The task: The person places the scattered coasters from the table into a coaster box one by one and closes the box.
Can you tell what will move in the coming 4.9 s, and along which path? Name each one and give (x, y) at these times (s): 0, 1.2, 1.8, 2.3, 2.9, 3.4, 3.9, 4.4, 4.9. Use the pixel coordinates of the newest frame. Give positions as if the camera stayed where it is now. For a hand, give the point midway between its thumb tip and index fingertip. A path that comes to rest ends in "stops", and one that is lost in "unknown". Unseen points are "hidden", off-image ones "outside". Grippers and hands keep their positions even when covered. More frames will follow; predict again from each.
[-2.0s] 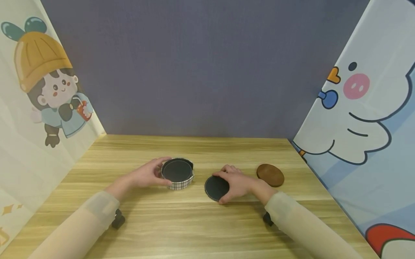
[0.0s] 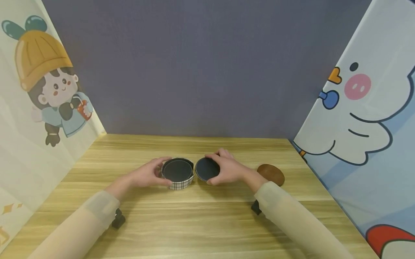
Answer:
round black coaster: (207, 169) (183, 167) (175, 168) stops
right hand: (208, 169) (183, 166) (176, 167) (175, 168) (175, 169) (175, 169) (187, 168) (219, 177) (250, 176)

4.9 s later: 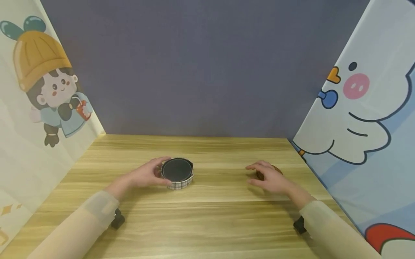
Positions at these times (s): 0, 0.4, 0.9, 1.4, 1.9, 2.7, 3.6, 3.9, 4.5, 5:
round brown coaster: (270, 173) (270, 173) (270, 174) (268, 174) (257, 172) (230, 170) (199, 166) (190, 166) (175, 168) (174, 168)
right hand: (249, 176) (270, 174) (272, 174) (269, 174) (258, 173) (230, 171) (199, 166) (190, 166) (175, 167) (174, 168)

